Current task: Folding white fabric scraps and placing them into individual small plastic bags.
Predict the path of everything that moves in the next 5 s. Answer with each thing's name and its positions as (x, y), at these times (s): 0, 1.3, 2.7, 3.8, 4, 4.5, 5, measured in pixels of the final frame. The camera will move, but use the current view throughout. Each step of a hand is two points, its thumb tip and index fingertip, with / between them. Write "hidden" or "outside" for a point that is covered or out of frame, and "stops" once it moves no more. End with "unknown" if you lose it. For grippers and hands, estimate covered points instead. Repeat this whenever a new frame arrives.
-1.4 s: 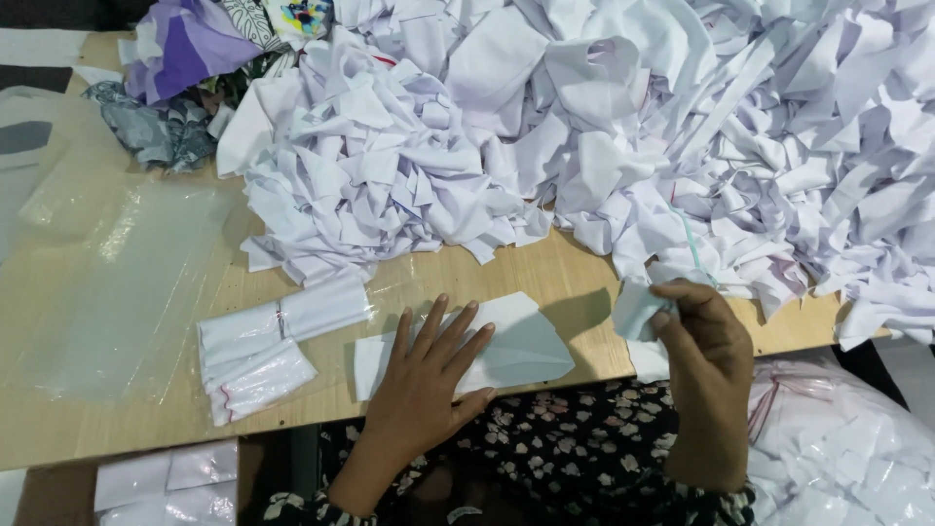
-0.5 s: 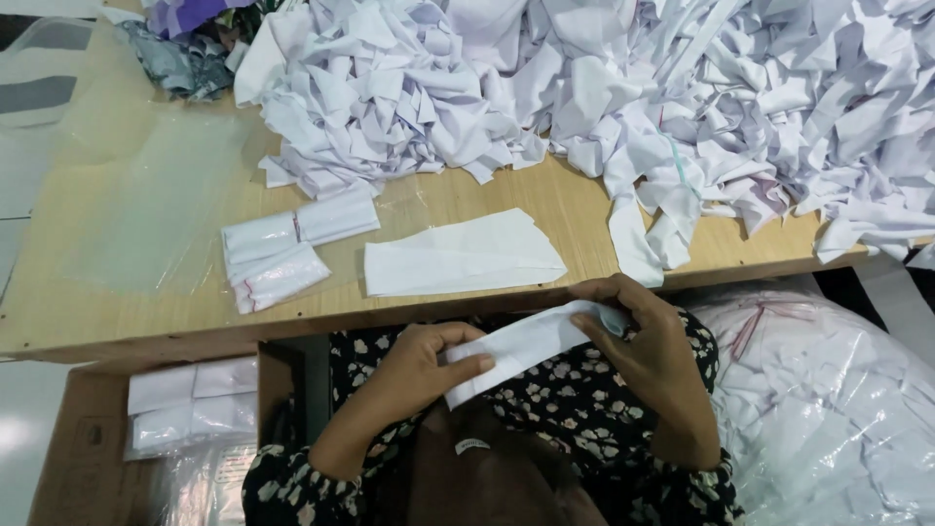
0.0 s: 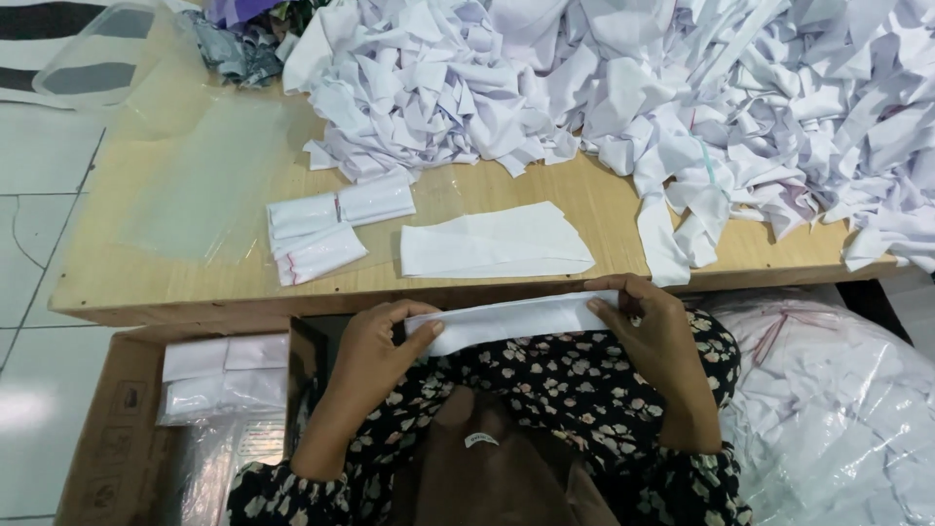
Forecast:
narrow white fabric strip: (511, 320) (513, 250) (514, 252) (495, 264) (478, 259) hidden hidden
wide white fabric piece: (494, 244) (494, 244) (518, 233) (496, 248) (483, 247) (484, 244) (512, 236)
left hand: (437, 316)/(442, 313) (507, 222)/(497, 190) (497, 222)/(501, 219) (492, 286)/(485, 247) (445, 261)/(438, 236) (416, 241)/(396, 238) (444, 230)/(434, 236)
right hand: (596, 305)/(592, 288) (544, 202)/(544, 192) (549, 214)/(542, 210) (499, 281)/(507, 235) (497, 281)/(509, 233) (452, 282)/(465, 231) (455, 295)/(471, 242)

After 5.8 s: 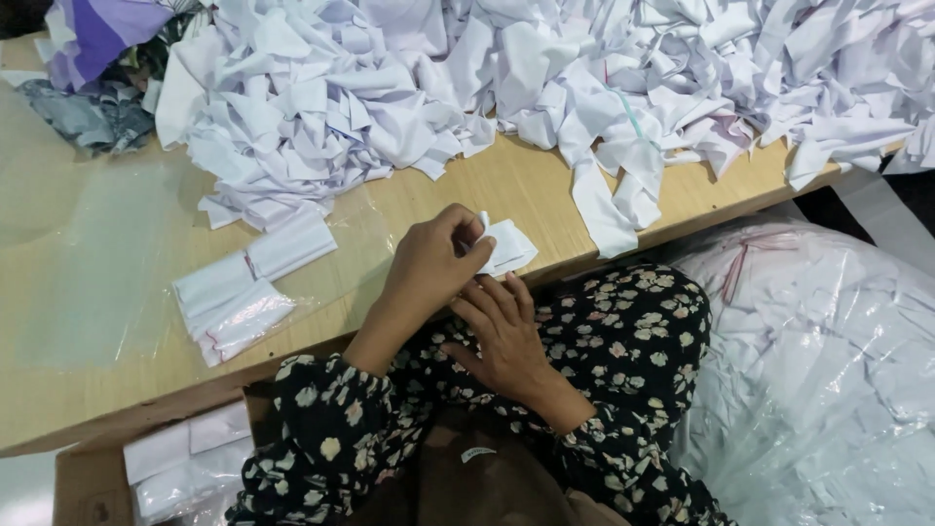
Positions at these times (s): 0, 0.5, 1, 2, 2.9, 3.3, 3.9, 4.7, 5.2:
wide white fabric piece: (504, 248) (474, 248) (473, 249) (472, 236) (455, 255) (456, 258) (454, 254) (444, 242) (444, 240)
left hand: (494, 243)/(481, 241) (441, 251)/(430, 232) (445, 258)/(439, 245) (438, 217)/(442, 188) (467, 313)/(454, 282) (444, 245)/(423, 221) (433, 217)/(423, 213) (444, 265)/(429, 235) (442, 263)/(436, 242)
right hand: (438, 342)/(451, 295) (517, 234)/(521, 211) (490, 244)/(502, 232) (494, 258)/(489, 215) (474, 293)/(464, 280) (467, 307)/(462, 273) (470, 306)/(464, 267) (461, 257)/(454, 235) (462, 267)/(461, 254)

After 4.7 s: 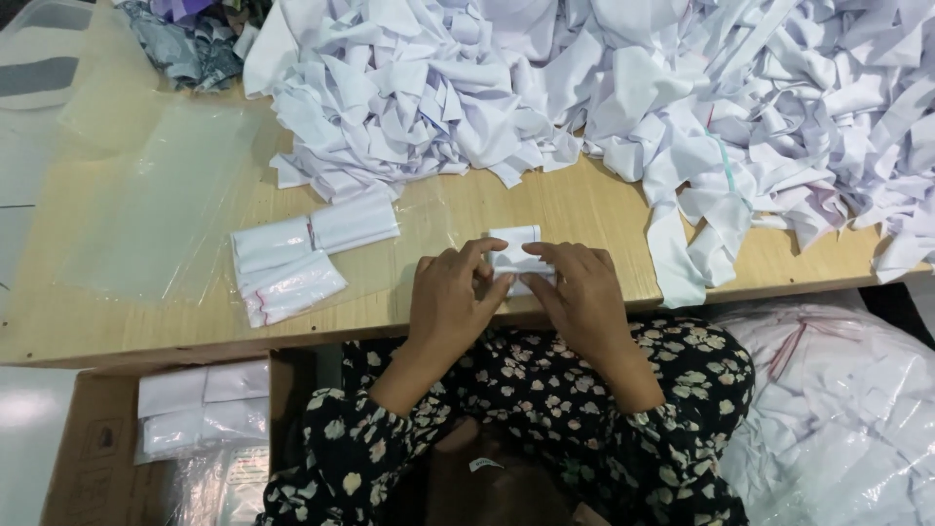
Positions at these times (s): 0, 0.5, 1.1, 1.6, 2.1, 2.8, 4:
wide white fabric piece: (516, 257) (516, 256) (522, 251) (525, 253) (516, 267) (505, 257) (489, 268)
clear plastic bag with white fabric rolls: (316, 254) (316, 254) (316, 254) (316, 254) (316, 254) (316, 254) (340, 258)
left hand: (510, 281)/(503, 247) (509, 279)/(510, 256) (505, 245)/(502, 225) (513, 255)/(515, 230) (511, 269)/(514, 256) (471, 255)/(457, 237) (450, 275)/(446, 271)
right hand: (527, 277)/(527, 253) (527, 286)/(529, 273) (532, 247)/(533, 222) (531, 252)/(534, 239) (530, 263)/(527, 254) (524, 268)/(520, 249) (505, 280)/(503, 259)

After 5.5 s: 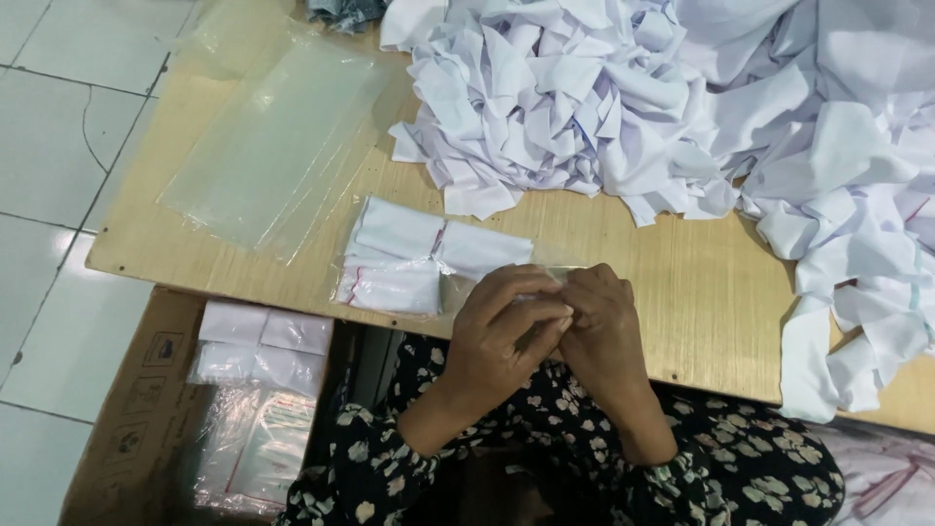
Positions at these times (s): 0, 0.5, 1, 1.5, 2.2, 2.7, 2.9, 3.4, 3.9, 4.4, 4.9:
clear plastic bag with white fabric rolls: (434, 264) (414, 267) (409, 266) (518, 286) (544, 311) (614, 288) (649, 266) (644, 248) (590, 282) (603, 345) (574, 315)
left hand: (571, 313)/(573, 305) (546, 312)/(546, 301) (518, 352)/(501, 284) (581, 341)/(589, 286) (593, 264)/(579, 220) (648, 214)/(635, 216) (693, 191)/(674, 204) (601, 293)/(630, 290) (532, 355)/(546, 347) (604, 200)/(600, 211) (575, 225)/(582, 214)
right hand: (550, 300)/(554, 315) (528, 324)/(508, 332) (505, 325)/(526, 332) (688, 274)/(679, 246) (653, 276)/(683, 254) (740, 235)/(765, 217) (737, 253)/(763, 205) (686, 295)/(707, 288) (612, 366)/(613, 345) (690, 251)/(686, 254) (636, 260)/(651, 252)

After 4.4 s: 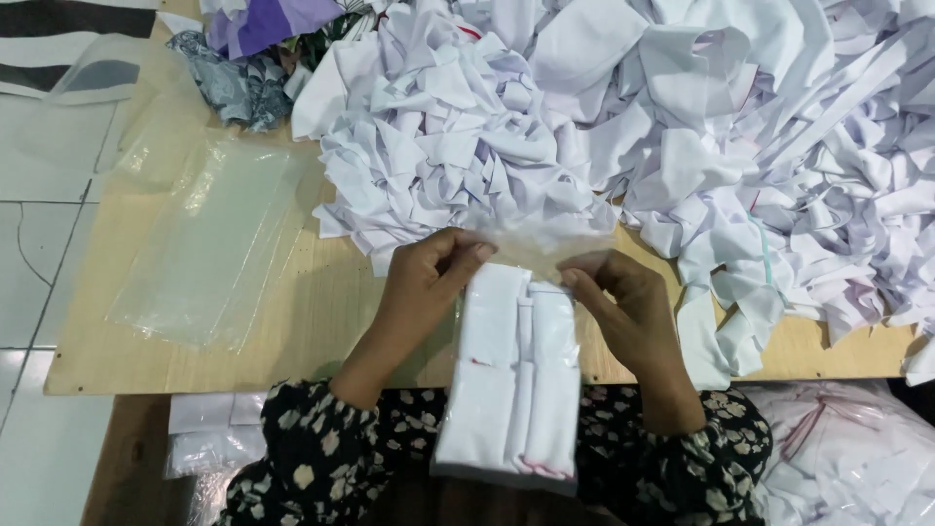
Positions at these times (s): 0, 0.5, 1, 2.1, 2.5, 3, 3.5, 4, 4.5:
clear plastic bag with white fabric rolls: (511, 365) (502, 336) (500, 340) (488, 358) (312, 433) (159, 496) (187, 436) (176, 427) (201, 417)
left hand: (486, 248)/(489, 255) (486, 261)/(489, 250) (470, 340)/(484, 302) (508, 482)/(479, 367) (324, 458)/(331, 382) (170, 493)/(187, 476) (209, 450)/(215, 460) (218, 411)/(185, 401) (241, 404)/(213, 394)
right hand: (565, 275)/(565, 276) (547, 278)/(557, 269) (570, 304)/(541, 301) (514, 334)/(535, 312) (339, 432)/(324, 399) (197, 493)/(193, 437) (229, 447)/(204, 437) (256, 456)/(246, 433) (277, 450)/(262, 421)

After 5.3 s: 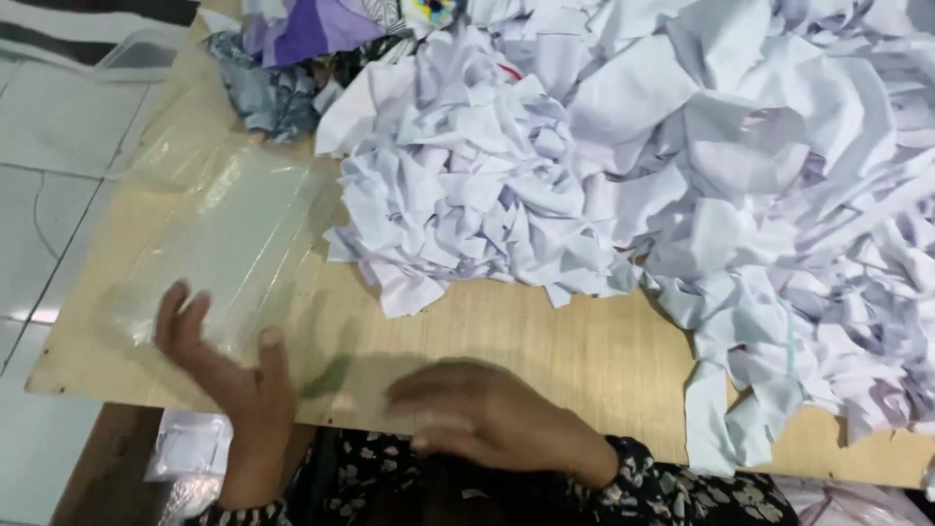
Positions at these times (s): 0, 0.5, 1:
heap of small white fabric scraps: (467, 197) (473, 174) (437, 186)
left hand: (259, 328)/(200, 295) (466, 197)/(424, 139) (384, 176)/(353, 141)
right hand: (416, 441)/(384, 408) (508, 215)/(540, 178) (518, 194)/(533, 172)

